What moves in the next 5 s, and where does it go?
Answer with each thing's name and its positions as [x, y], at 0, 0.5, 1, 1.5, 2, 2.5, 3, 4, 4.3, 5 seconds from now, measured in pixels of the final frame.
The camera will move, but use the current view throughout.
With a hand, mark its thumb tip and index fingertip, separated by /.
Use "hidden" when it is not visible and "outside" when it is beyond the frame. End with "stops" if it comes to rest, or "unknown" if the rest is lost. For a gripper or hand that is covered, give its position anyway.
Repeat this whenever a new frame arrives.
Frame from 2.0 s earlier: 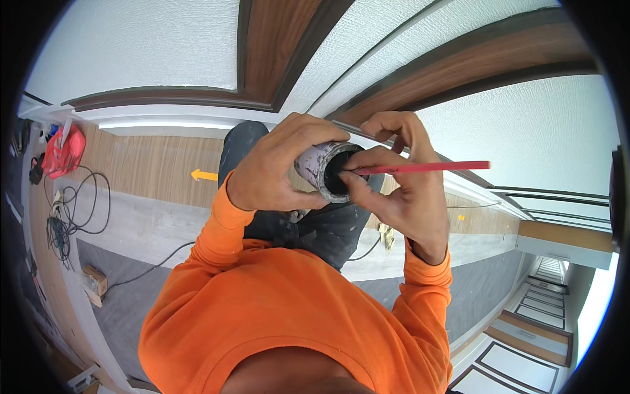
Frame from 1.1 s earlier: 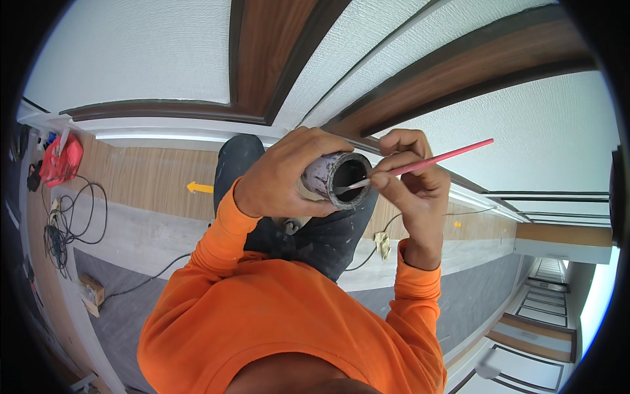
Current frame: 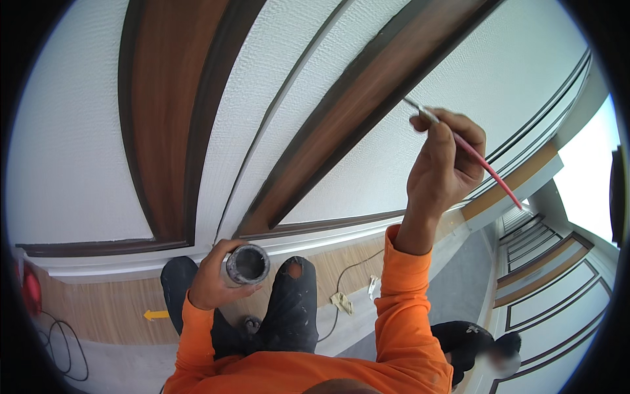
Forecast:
small paint jar: [246, 265] [212, 280] stops
thin red-handled paintbrush: [467, 148] [442, 125] [444, 123] [440, 122] [431, 136] [474, 103] [444, 130] [452, 114] [462, 104] [455, 110]
left hand: [260, 288]/[246, 244] [223, 293]/[209, 267] stops
right hand: [436, 124]/[447, 116] [400, 60]/[414, 57] [399, 62]/[413, 57] [391, 61]/[404, 55] [379, 77]/[385, 70] [416, 59]/[428, 47] [382, 82]/[389, 74] [387, 82]/[394, 73] [404, 70]/[414, 59] [399, 76]/[408, 66]

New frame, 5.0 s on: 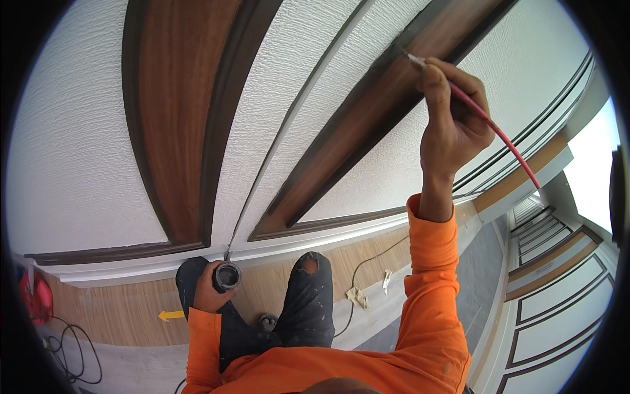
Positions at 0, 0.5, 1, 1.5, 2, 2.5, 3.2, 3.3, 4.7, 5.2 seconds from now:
small paint jar: [226, 277] [226, 277] [227, 277] [226, 277] [227, 278] [227, 278] [232, 275] [227, 278] [250, 271] [240, 274]
thin red-handled paintbrush: [479, 110] [458, 121] [458, 127] [462, 136] [464, 145] [511, 112] [444, 172] [437, 177] [352, 187] [368, 197]
left hand: [237, 289]/[224, 264] [236, 290]/[224, 265] [237, 290]/[224, 264] [237, 289]/[224, 264] [237, 290]/[224, 265] [238, 290]/[224, 265] [244, 289]/[228, 260] [242, 291]/[223, 262] [271, 292]/[242, 251] [246, 296]/[240, 251]
right hand: [423, 73]/[431, 63] [394, 93]/[398, 82] [400, 95]/[407, 85] [400, 95]/[407, 89] [389, 95]/[398, 91] [441, 58]/[451, 51] unknown

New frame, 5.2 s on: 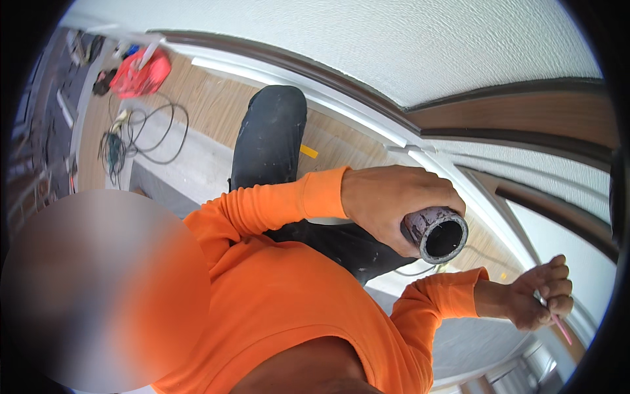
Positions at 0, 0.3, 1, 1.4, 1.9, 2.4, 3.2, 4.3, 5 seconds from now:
small paint jar: [435, 233] [411, 272] [503, 228] [502, 204] [415, 204] [397, 206] [453, 217] [448, 182] [439, 176]
thin red-handled paintbrush: [554, 317] [502, 353] [548, 327] [567, 318] [472, 342] [455, 323] [529, 278] hidden hidden
left hand: [415, 253]/[460, 220] [388, 280]/[439, 256] [472, 246]/[524, 214] [466, 228]/[525, 194] [361, 214]/[464, 189] [348, 216]/[447, 189] [411, 238]/[491, 199] [396, 213]/[485, 161] [383, 202]/[478, 162]
right hand: [541, 315]/[546, 305] [495, 337]/[501, 332] [541, 286]/[548, 287] [550, 277]/[558, 277] [418, 262]/[449, 256] [392, 249]/[416, 238] [486, 238]/[493, 247] unknown

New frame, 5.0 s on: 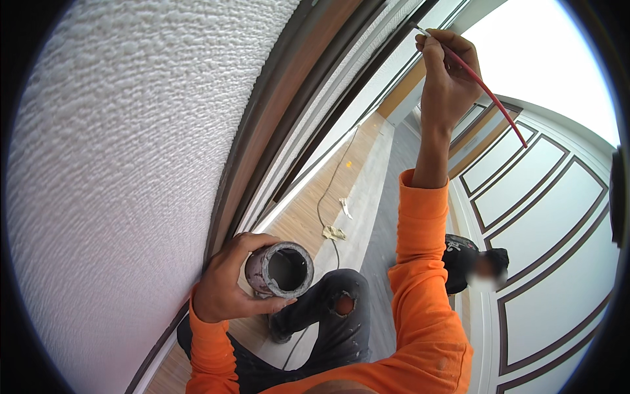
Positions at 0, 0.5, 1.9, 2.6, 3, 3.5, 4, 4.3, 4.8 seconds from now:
small paint jar: [281, 270] [280, 267] [274, 282] stops
thin red-handled paintbrush: [476, 79] [486, 74] [500, 47] [502, 38] [503, 34] [498, 43] [501, 39] [505, 38] [498, 40]
left hand: [291, 305]/[276, 241] [290, 301]/[275, 237] [285, 317]/[268, 252] [283, 313]/[266, 243] [283, 318]/[266, 242] [284, 315]/[268, 246] [283, 318]/[266, 241] unknown
right hand: [430, 39]/[435, 33] [436, 35]/[440, 25] [454, 9]/outside outside outside [442, 7]/outside [444, 6]/outside [449, 1]/outside [440, 9]/[441, 3]

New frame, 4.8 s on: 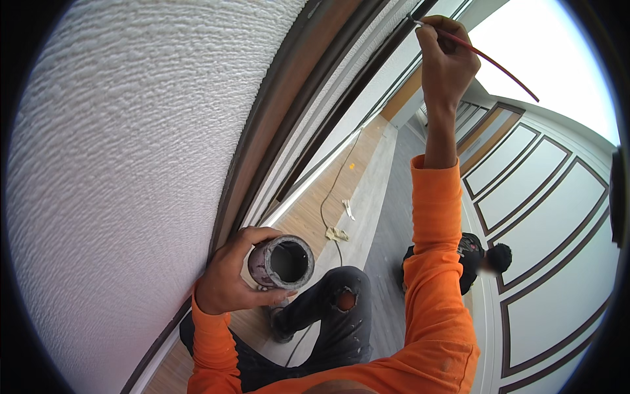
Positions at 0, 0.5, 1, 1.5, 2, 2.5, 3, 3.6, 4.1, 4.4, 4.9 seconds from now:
thin red-handled paintbrush: [477, 52] [470, 65] [465, 68] [492, 46] [494, 41] [496, 42] [494, 46] [494, 44] [490, 42] [505, 87] [440, 209]
left hand: [290, 299]/[277, 232] [289, 301]/[276, 234] [289, 301]/[275, 235] [287, 299]/[273, 239] [286, 299]/[272, 238] [287, 299]/[273, 237] [288, 298]/[274, 238] [287, 297]/[273, 237] [287, 297]/[274, 236] [289, 297]/[273, 237] [292, 287]/[274, 232]
right hand: [425, 28]/[426, 22] [411, 43]/[414, 33] [408, 49]/[410, 38] [462, 15]/[456, 11] [456, 4]/[450, 5] [456, 4]/[451, 5] [452, 8]/[449, 10] [452, 7]/[448, 8] [450, 9]/[450, 8] [476, 48]/[475, 44] [401, 212]/[407, 205]

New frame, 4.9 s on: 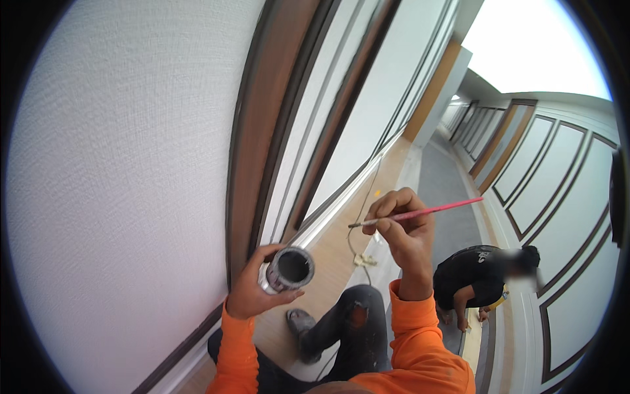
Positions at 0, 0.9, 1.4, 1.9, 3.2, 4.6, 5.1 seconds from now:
small paint jar: [287, 270] [289, 278] [286, 281] [289, 276] [294, 275] [270, 299] [272, 299]
thin red-handled paintbrush: [416, 213] [372, 238] [354, 245] [352, 227] [438, 155] [411, 96] [415, 96]
left hand: [302, 296]/[286, 249] [305, 304]/[284, 253] [298, 309]/[281, 255] [301, 303]/[283, 253] [308, 294]/[290, 258] [282, 310]/[268, 288] [282, 311]/[268, 288]
right hand: [379, 219]/[386, 213] [328, 267]/[335, 259] [312, 282]/[311, 269] [315, 264]/[319, 251] [430, 150]/[423, 146] [369, 72]/[375, 73] [370, 72]/[376, 71]

